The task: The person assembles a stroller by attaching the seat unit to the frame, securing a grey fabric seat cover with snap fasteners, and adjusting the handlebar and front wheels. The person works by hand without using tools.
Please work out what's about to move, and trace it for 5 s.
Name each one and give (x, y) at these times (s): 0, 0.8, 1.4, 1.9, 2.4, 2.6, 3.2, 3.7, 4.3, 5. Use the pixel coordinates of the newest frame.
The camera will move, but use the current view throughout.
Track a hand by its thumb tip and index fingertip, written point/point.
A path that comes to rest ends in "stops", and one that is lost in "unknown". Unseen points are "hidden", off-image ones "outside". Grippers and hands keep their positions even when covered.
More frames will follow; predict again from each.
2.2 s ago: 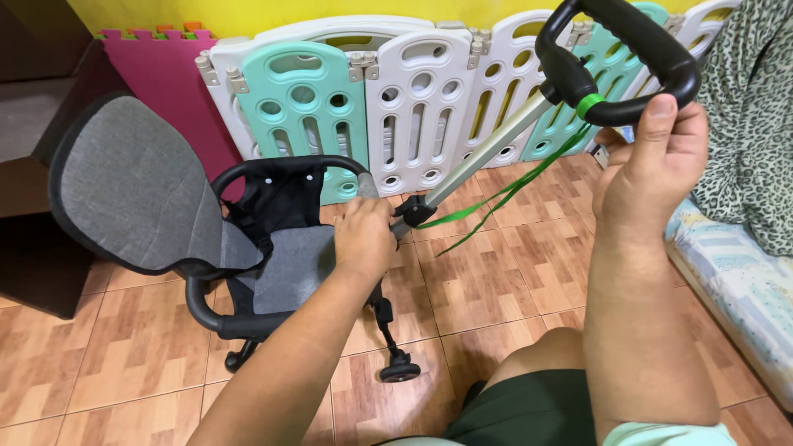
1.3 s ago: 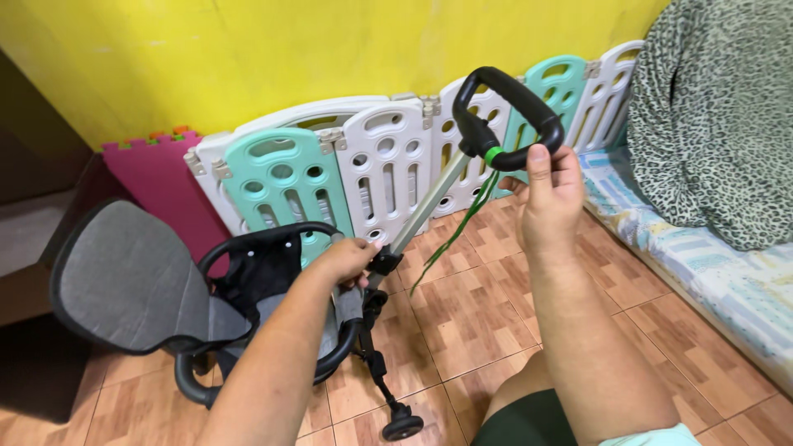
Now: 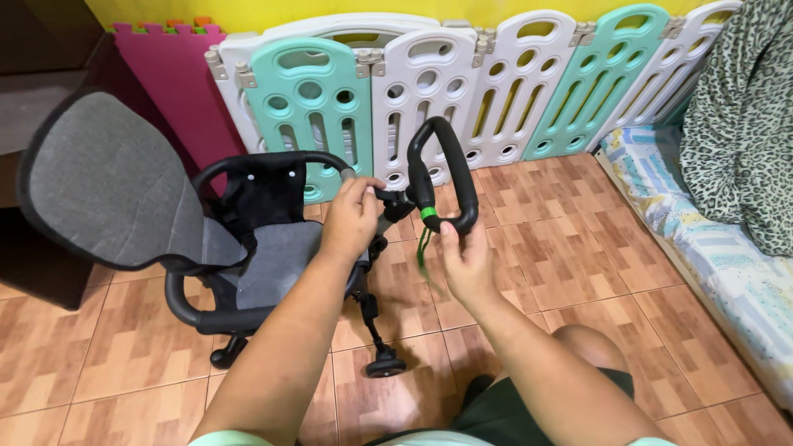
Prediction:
left hand: (368, 189)/(379, 185) (376, 189)/(382, 187) (377, 197)/(371, 193) (381, 236)/(368, 195) (365, 236)/(370, 213) (368, 235)/(376, 220) (398, 190)/(386, 207) (398, 204)/(373, 190) (388, 226)/(372, 184) (386, 220)/(375, 177)
right hand: (443, 225)/(447, 216) (621, 68)/(605, 83) (446, 227)/(450, 220) (459, 218)/(467, 213) (448, 229)/(455, 222) (445, 232)/(451, 223) (441, 231)/(447, 223) (537, 153)/(543, 148) (622, 90)/(617, 100) (613, 98)/(608, 107)

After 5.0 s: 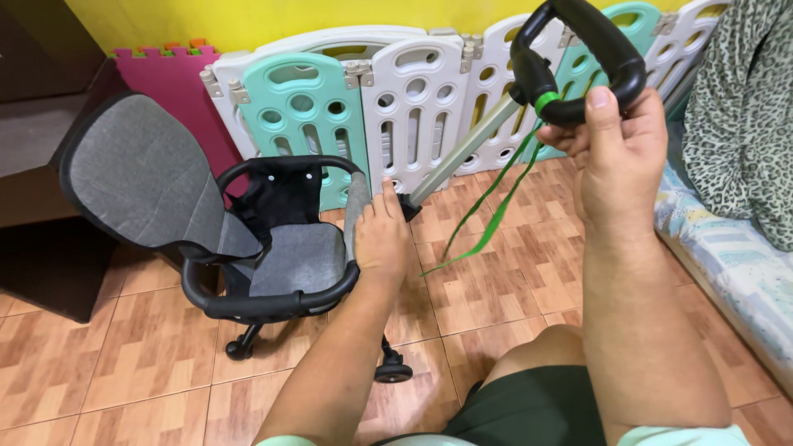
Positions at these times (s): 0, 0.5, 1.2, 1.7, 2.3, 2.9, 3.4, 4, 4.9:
grey and black stroller: (300, 258) (298, 249) (337, 227) (376, 243) (408, 242) (390, 236) (380, 231) (375, 230) (381, 225)
left hand: (394, 219)/(382, 178) (372, 277)/(342, 243) (378, 271)/(355, 269) (376, 331)/(355, 313) (399, 402)/(366, 373) (370, 375)/(379, 398) (347, 373)/(343, 386) (329, 395)/(310, 343) (367, 398)/(356, 390)
right hand: (602, 88)/(599, 97) (515, 195)/(510, 200) (476, 235)/(479, 222) (416, 361)/(419, 354) (406, 322)/(402, 329) (379, 308)/(377, 318) (367, 307)/(363, 317) stops

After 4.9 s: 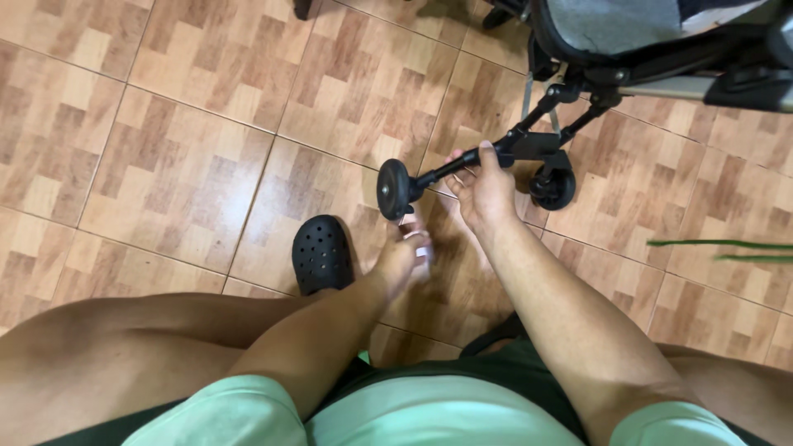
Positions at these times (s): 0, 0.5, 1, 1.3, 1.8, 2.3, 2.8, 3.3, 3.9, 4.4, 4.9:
grey and black stroller: (613, 43) (608, 34) (604, 41) (604, 40) (601, 43) (600, 50) (608, 44) (606, 45) (598, 39) (607, 39) (607, 41)
left hand: (425, 237)/(413, 218) (431, 253)/(419, 245) (404, 185)/(379, 187) (391, 235)/(401, 182) (418, 205)/(410, 224) (415, 223)/(374, 188) (393, 232)/(402, 169) (405, 232)/(376, 198) (447, 244)/(431, 213) (408, 213)/(386, 166) (391, 232)/(400, 184)

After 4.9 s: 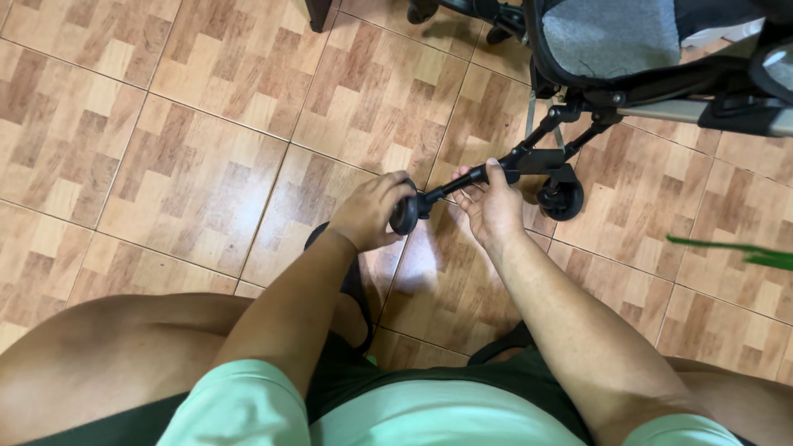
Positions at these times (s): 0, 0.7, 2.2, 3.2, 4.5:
grey and black stroller: (610, 56) (584, 41) outside outside (496, 40)
left hand: (399, 236)/(409, 190) (429, 183)/(380, 137) outside (468, 171)/(447, 162) (483, 176)/(481, 174)
right hand: (493, 161)/(480, 171) (472, 153)/(454, 165) (521, 92)/(560, 3) (498, 214)/(507, 204) (472, 232)/(509, 195)

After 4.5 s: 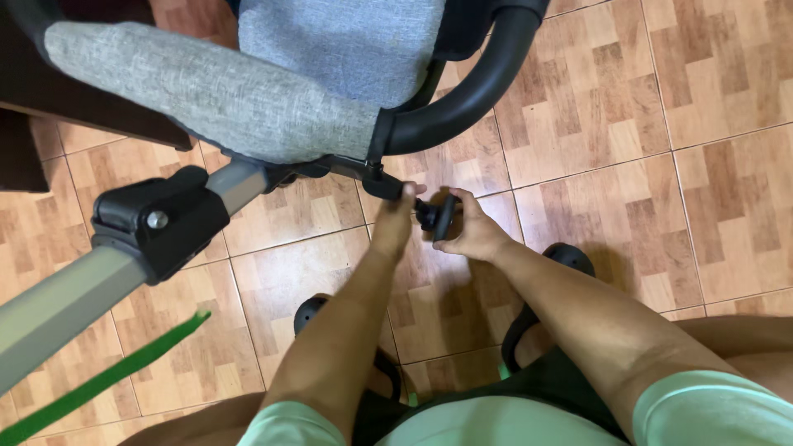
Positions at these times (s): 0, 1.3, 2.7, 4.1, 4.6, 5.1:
grey and black stroller: (335, 68) (269, 53) (279, 57) (281, 55) (274, 36) outside
left hand: (415, 191)/(415, 185) (393, 148)/(409, 156) (391, 144)/(406, 150) (393, 143)/(409, 156) stops
right hand: (437, 249)/(453, 189) (448, 233)/(453, 167) (452, 233)/(458, 156) (433, 211)/(441, 172) (441, 208)/(464, 156) (453, 224)/(439, 183)

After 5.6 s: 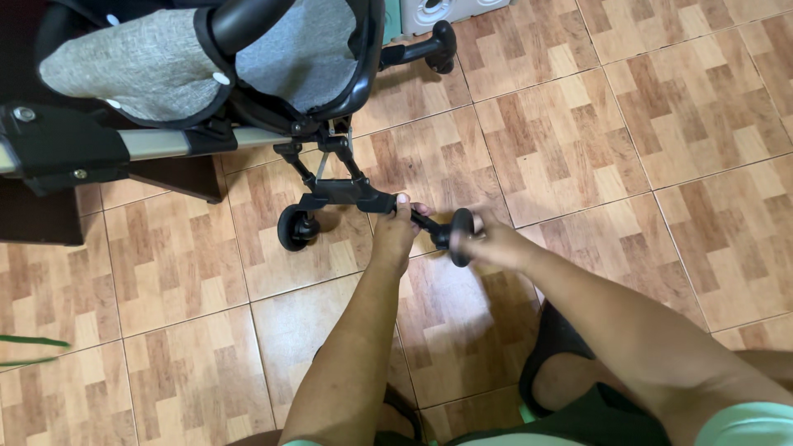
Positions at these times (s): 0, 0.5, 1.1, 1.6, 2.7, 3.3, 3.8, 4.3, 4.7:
grey and black stroller: (285, 68) (286, 72) (294, 82) (307, 86) (292, 92) (335, 104) (357, 68) (387, 144) (354, 197)
left hand: (403, 197)/(411, 202) (404, 196)/(421, 209) (404, 197)/(422, 211) (407, 197)/(423, 208) (400, 193)/(412, 200) (424, 197)/(429, 201) (432, 240)/(400, 225) (59, 404)/outside outside
right hand: (456, 238)/(468, 212) (466, 268)/(452, 224) (458, 261)/(465, 208) (448, 259)/(472, 206) (455, 275)/(461, 207) (456, 262)/(458, 216) (457, 257)/(462, 222) (334, 240)/(326, 173) (311, 238)/(323, 166)

